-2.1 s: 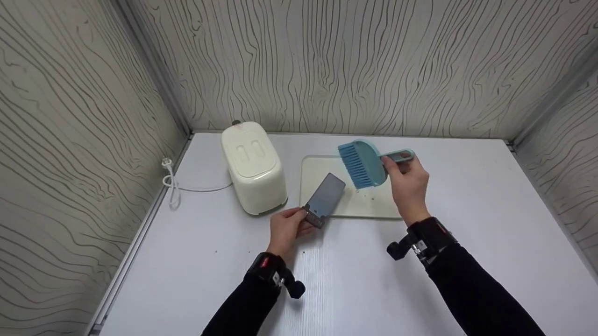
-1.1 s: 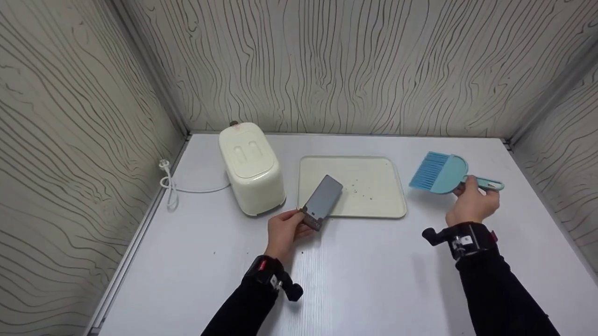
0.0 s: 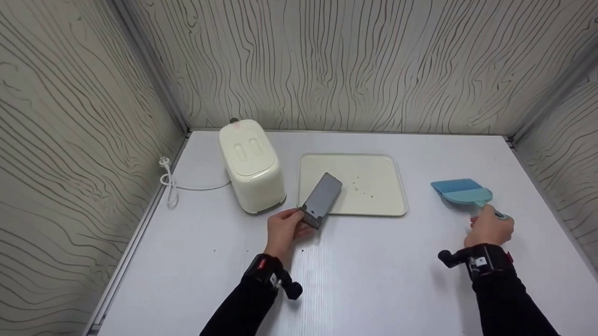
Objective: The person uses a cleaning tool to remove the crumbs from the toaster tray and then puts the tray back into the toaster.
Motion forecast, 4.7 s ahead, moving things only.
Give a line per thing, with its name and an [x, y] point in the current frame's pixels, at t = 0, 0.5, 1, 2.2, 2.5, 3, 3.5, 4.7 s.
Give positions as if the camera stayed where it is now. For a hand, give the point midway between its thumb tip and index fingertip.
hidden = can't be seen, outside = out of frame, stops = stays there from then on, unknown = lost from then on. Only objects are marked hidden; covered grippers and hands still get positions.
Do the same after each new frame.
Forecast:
blue hand brush: [465, 193] [455, 193] stops
gray metal crumb tray: [321, 199] [321, 198] [322, 197] [325, 193] [326, 191] [331, 188] stops
left hand: [310, 220] [310, 220] [311, 219] [315, 216] [317, 213] [323, 212] [326, 211] [341, 220]
right hand: [499, 216] [473, 225] [469, 233] [385, 217] [364, 224] [346, 226] [341, 229] [352, 214]

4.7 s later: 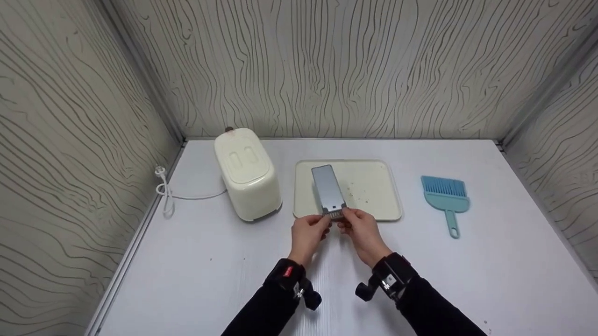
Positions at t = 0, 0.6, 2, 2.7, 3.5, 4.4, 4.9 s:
gray metal crumb tray: [329, 191] [328, 191] [333, 194] [329, 199] [310, 217] [293, 233] [288, 232]
left hand: [337, 226] [342, 229] [240, 170] [233, 178] [235, 180] stops
right hand: [348, 219] [350, 216] [359, 218] [356, 223] [339, 237] [321, 250] [316, 252]

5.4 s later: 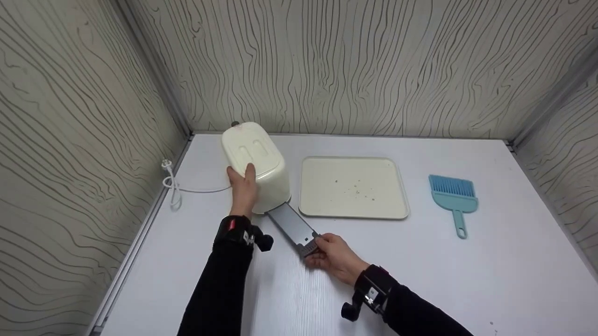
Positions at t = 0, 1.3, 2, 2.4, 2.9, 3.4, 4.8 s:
gray metal crumb tray: [293, 229] [289, 224] [288, 224] [286, 222] [287, 222] [285, 221] [280, 216]
right hand: [322, 248] [312, 239] [311, 240] [308, 237] [306, 237] [302, 237] [290, 232]

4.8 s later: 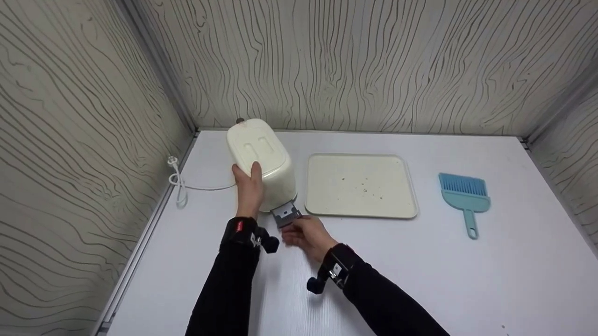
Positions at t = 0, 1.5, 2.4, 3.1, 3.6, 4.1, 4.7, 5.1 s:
right hand: [296, 230] [295, 222] [295, 220] [294, 218] [295, 217] [294, 218] [304, 209] [300, 206]

